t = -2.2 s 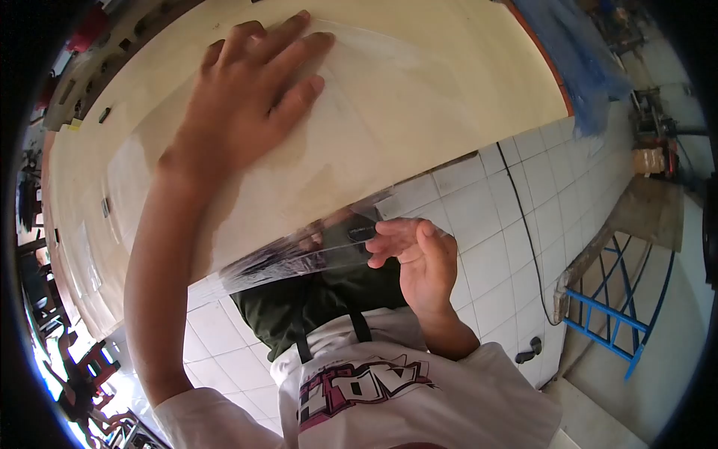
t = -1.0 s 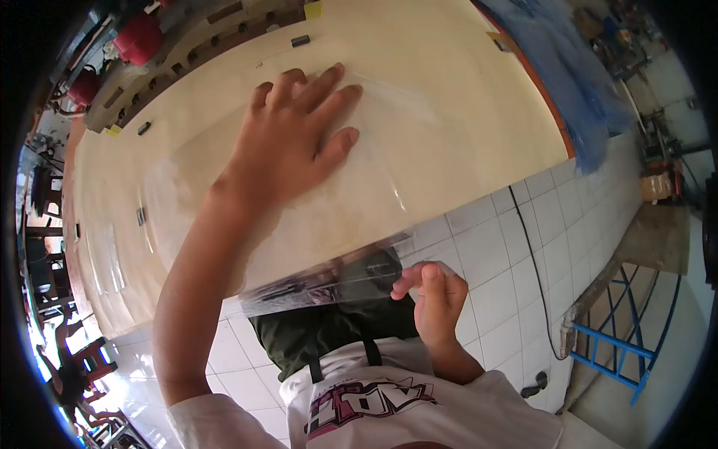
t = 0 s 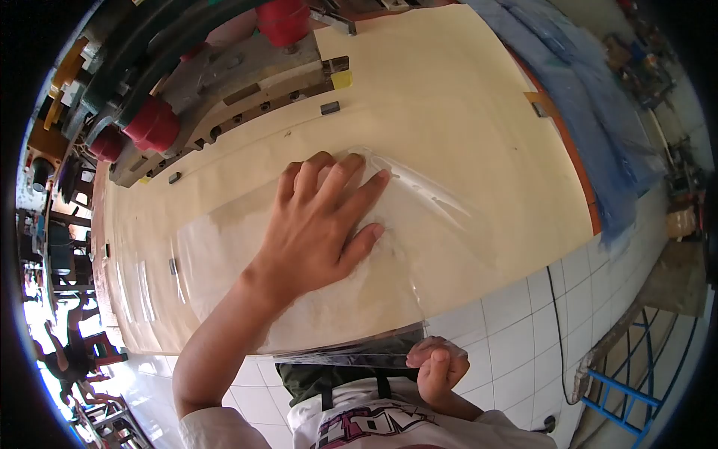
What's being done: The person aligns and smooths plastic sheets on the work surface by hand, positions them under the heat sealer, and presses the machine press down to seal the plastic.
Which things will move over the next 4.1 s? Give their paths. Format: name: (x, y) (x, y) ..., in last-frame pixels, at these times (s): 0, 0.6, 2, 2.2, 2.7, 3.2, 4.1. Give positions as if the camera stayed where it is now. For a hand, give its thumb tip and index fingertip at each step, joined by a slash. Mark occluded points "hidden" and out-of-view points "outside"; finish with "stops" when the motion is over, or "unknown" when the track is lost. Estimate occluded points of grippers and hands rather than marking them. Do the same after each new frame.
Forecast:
large clear plastic sheet: (325, 275) (327, 274) (325, 302) (325, 299) (335, 300) (339, 302) (337, 294)
right hand: (440, 352)/(416, 360) (442, 350)/(421, 364) (462, 361)/(420, 348) (454, 359)/(418, 347) (444, 359)/(417, 356) (442, 357)/(422, 370) (446, 363)/(425, 361)

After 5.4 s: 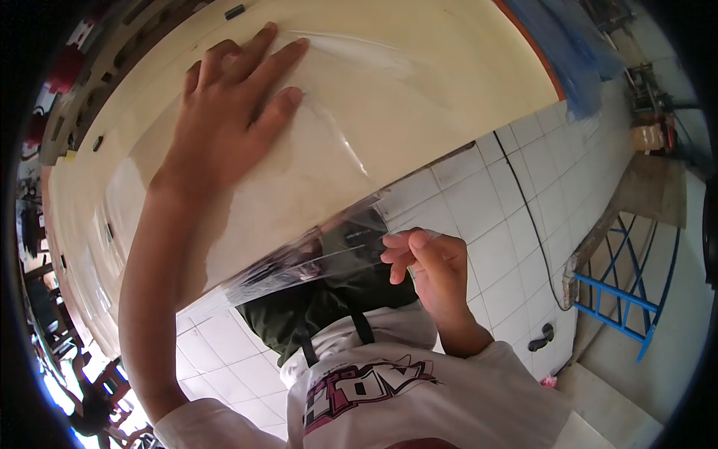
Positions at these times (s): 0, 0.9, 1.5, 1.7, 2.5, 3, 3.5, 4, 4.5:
large clear plastic sheet: (275, 185) (265, 183) (269, 187) (265, 187) (262, 184) (258, 192) (257, 195) (264, 188) (267, 176)
right hand: (415, 238)/(389, 244) (436, 240)/(409, 219) (414, 229)/(393, 221) (414, 231)/(392, 216) (404, 235)/(379, 230) (416, 242)/(392, 246) (424, 237)/(403, 258) (420, 247)/(403, 259) (408, 247)/(408, 264)

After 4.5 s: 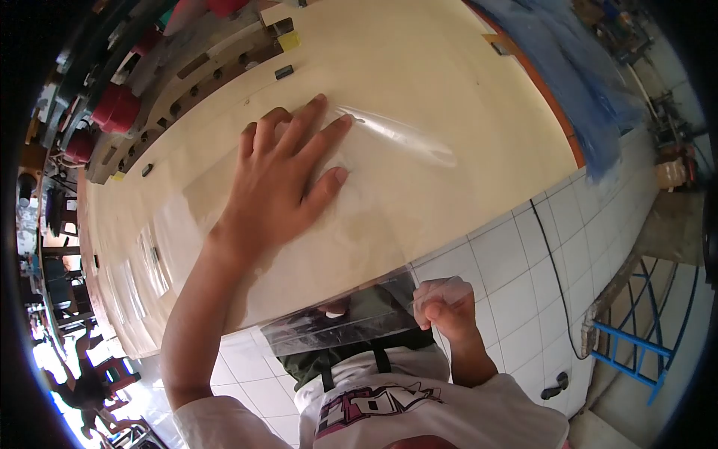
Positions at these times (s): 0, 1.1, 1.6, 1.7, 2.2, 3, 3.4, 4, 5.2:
large clear plastic sheet: (314, 241) (314, 243) (314, 248) (312, 248) (294, 249) (275, 234) (248, 241) (236, 266) (249, 240)
small clear plastic strip: (129, 286) (129, 286) (129, 286) (129, 286) (129, 286) (129, 286) (129, 286) (129, 286) (97, 231)
left hand: (337, 171)/(342, 120) (335, 170)/(343, 125) (333, 170)/(341, 124) (334, 171)/(341, 125) (328, 171)/(335, 121) (329, 171)/(315, 116) (267, 198)/(266, 143) (213, 300)/(192, 254) (97, 252)/(94, 241)
right hand: (426, 308)/(426, 321) (429, 303)/(427, 318) (431, 310)/(422, 317) (434, 308)/(423, 317) (509, 322)/(493, 336) (348, 199)/(355, 126) (346, 193)/(350, 125) (284, 257)/(256, 200) (199, 249)/(174, 208)

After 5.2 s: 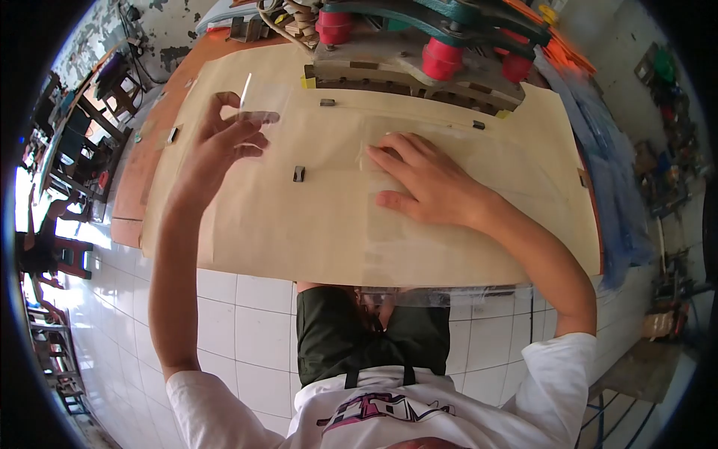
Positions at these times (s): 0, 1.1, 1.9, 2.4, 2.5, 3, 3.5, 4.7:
large clear plastic sheet: (443, 219) (441, 213) (441, 213) (431, 216) (426, 216) (419, 217) (423, 217) (393, 211)
left hand: (251, 120)/(250, 109) (328, 261)/(333, 250) (352, 283)/(361, 270) (344, 286)/(353, 278) (339, 287)/(350, 278) (348, 293)/(360, 282) (350, 299)/(366, 284) (352, 294)/(358, 284)
right hand: (382, 200)/(377, 154) (382, 182)/(388, 131) (391, 155)/(371, 123) (388, 152)/(370, 122) (387, 154)/(368, 124) (389, 150)/(369, 121) (384, 152)/(369, 123) (363, 156)/(365, 122)

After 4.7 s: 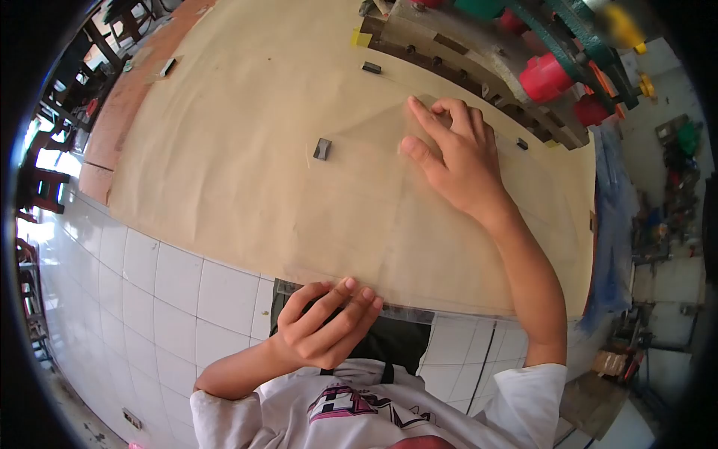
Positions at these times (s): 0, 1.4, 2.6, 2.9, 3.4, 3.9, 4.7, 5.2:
large clear plastic sheet: (432, 224) (444, 218) (451, 234) (455, 234) (445, 230) (450, 231) (465, 240) (493, 251)
left hand: (363, 308)/(374, 301) (360, 304)/(376, 304) (337, 248)/(354, 224) (286, 132)/(303, 122) (295, 153)/(298, 148) (271, 200)/(272, 200) (339, 304)/(357, 283) (263, 197)/(270, 209)
right hand: (407, 146)/(416, 107) (406, 150)/(404, 114) (381, 201)/(388, 120) (381, 201)/(389, 123) (379, 198)/(384, 122) (379, 200)/(385, 121) (392, 202)/(402, 133) (510, 319)/(526, 277)

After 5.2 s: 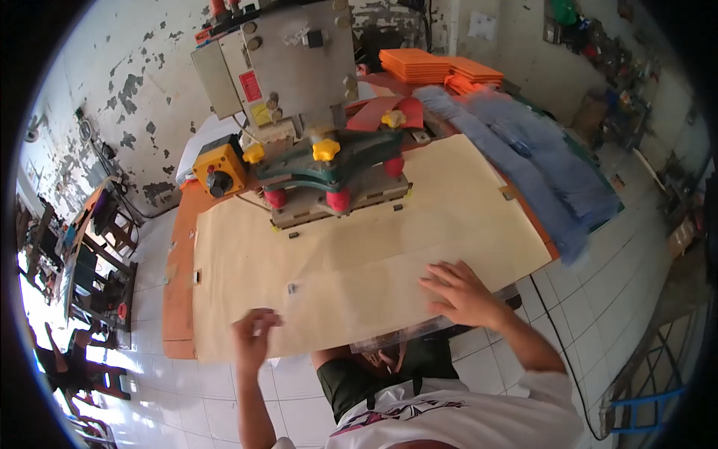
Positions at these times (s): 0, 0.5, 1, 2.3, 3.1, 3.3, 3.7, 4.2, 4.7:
large clear plastic sheet: (381, 286) (376, 283) (392, 278) (393, 276) (399, 263) (397, 264) (399, 281) (395, 285) (391, 285)
left hand: (269, 316)/(274, 320) (199, 264)/(201, 266) (244, 295)/(247, 295) (412, 237)/(416, 217) stops
right hand: (429, 312)/(418, 284) (402, 316)/(399, 288) (484, 265)/(485, 259) (463, 254)/(462, 234) (459, 256)/(459, 236) (459, 255)/(459, 236) (472, 284)/(483, 258) (461, 307)/(451, 310) (448, 311)/(441, 322)

